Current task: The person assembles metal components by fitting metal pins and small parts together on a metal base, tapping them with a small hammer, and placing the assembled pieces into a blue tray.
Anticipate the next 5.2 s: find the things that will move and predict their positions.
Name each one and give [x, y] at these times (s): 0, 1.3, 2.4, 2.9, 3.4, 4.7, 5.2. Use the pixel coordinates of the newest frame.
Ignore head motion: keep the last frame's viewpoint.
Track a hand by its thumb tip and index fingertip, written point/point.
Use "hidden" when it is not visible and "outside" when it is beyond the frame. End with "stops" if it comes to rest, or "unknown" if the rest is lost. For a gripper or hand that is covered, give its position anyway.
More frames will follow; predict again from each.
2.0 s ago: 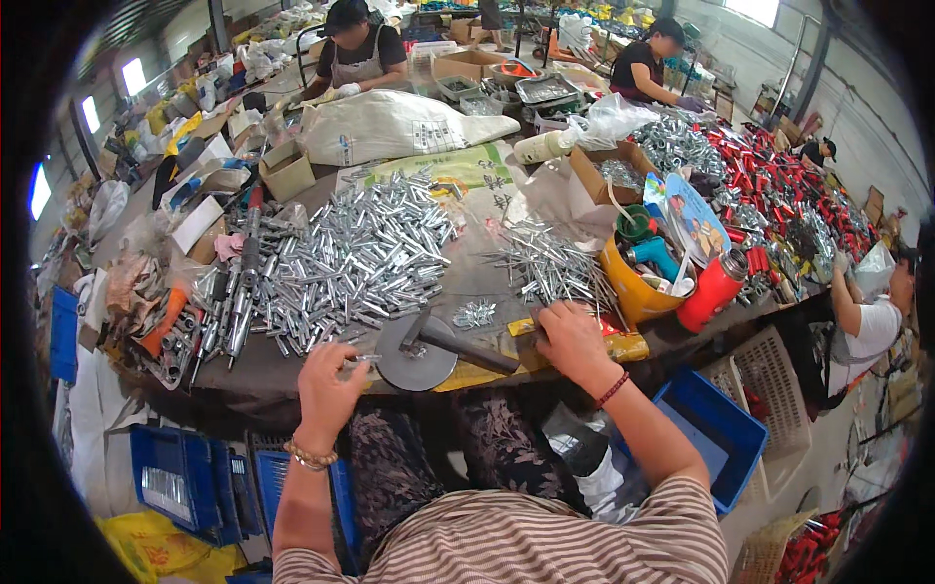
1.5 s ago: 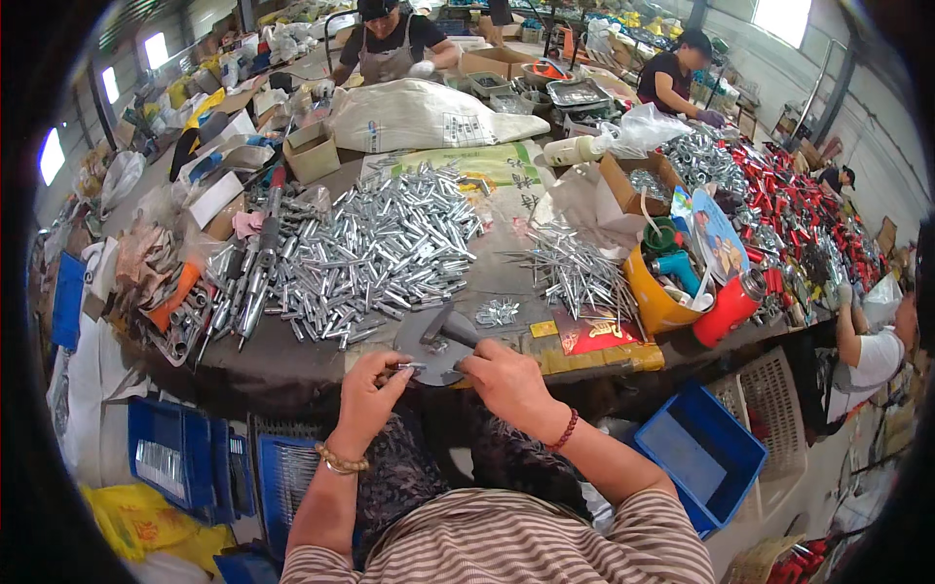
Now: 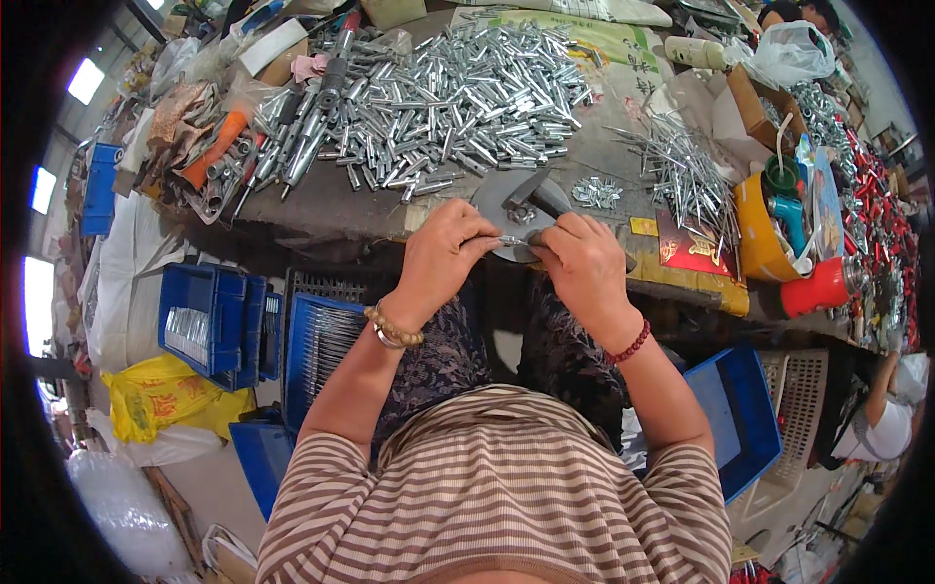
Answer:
small hammer: [546, 203] [546, 203] [546, 203] [546, 203] [566, 216] [561, 225] [561, 225]
short silver metal sleeve: [501, 239] [495, 249] [485, 236] [498, 236] [510, 235] [504, 240] [416, 255]
thin metal pin: [523, 244] [532, 253] hidden hidden [546, 240] [518, 279] [441, 308]
left hand: [491, 246]/[492, 232] [492, 252]/[487, 245] [484, 245]/[486, 238] [486, 243]/[479, 237] [494, 239]/[495, 230] [488, 253]/[477, 219] [425, 277]/[403, 250]
right hand: [541, 251]/[546, 247] [617, 217]/[626, 210] [513, 243]/[500, 209] [513, 251]/[495, 224] [581, 243]/[576, 209] [519, 306]/[529, 294] [496, 322]/[493, 287]

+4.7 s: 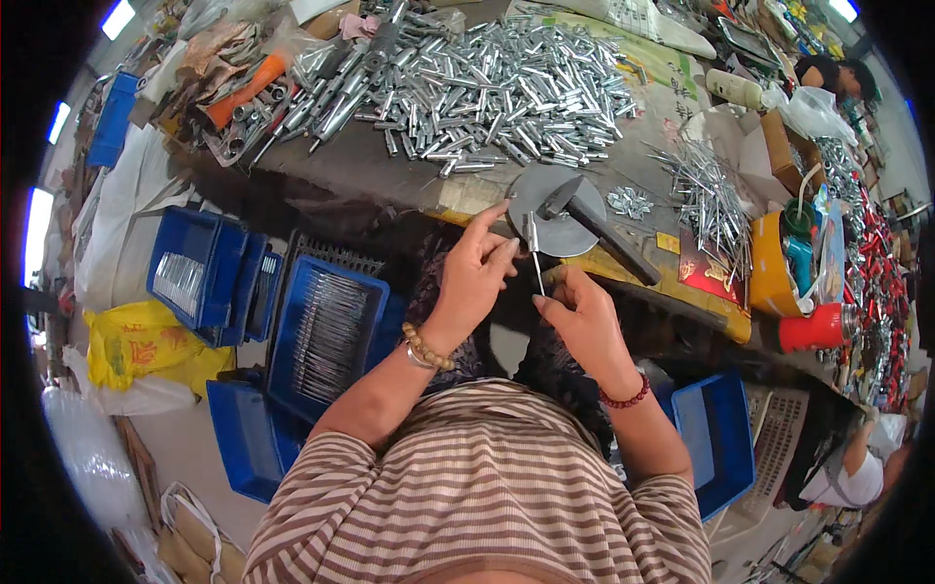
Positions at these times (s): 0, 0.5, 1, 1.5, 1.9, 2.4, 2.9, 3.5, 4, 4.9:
short silver metal sleeve: [532, 234] [439, 235] [306, 365] hidden hidden hidden hidden hidden hidden hidden
thin metal pin: [539, 274] [456, 292] [329, 381] hidden hidden hidden hidden hidden hidden hidden
short silver metal sleeve: hidden hidden hidden hidden hidden [447, 159] [522, 224] [527, 223] [527, 230] [526, 234]
left hand: [514, 245]/[507, 209] [446, 258]/[425, 228] [313, 367]/[300, 368] [305, 356]/[292, 359] [367, 220]/[357, 206] [456, 145]/[452, 139] [512, 211]/[518, 201] [518, 228]/[516, 215] [519, 233]/[517, 223] [515, 234]/[516, 225]
right hand: [537, 301]/[548, 291] [511, 315]/[512, 279] [506, 323]/[502, 294] [505, 328]/[501, 305] [484, 343]/[477, 323] [574, 309]/[578, 286] [708, 272]/[707, 257] [593, 253]/[594, 234] [584, 255]/[585, 248] [601, 242]/[601, 229]

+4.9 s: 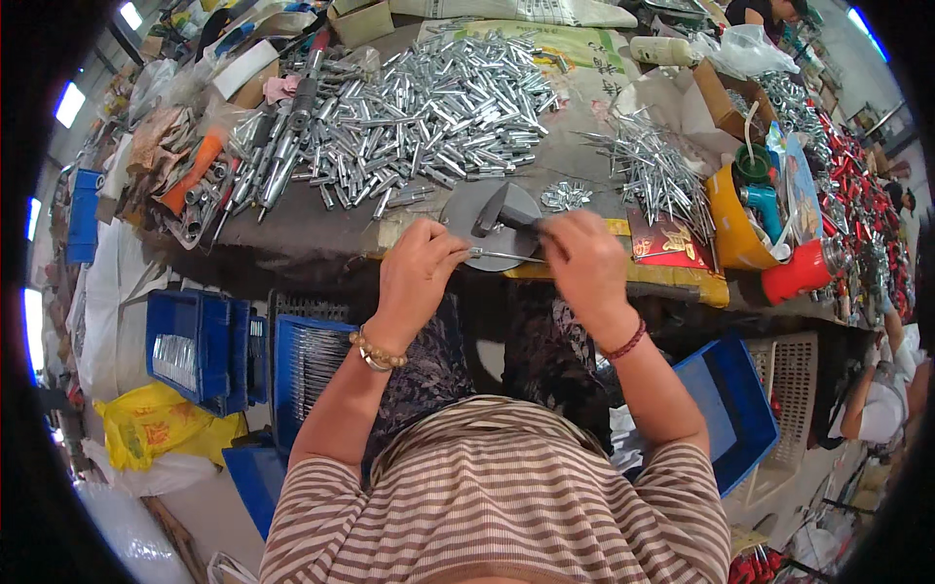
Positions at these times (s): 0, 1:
thin metal pin: [513, 257] [494, 256]
right hand: [548, 243]/[544, 231] [549, 206]/[551, 199]

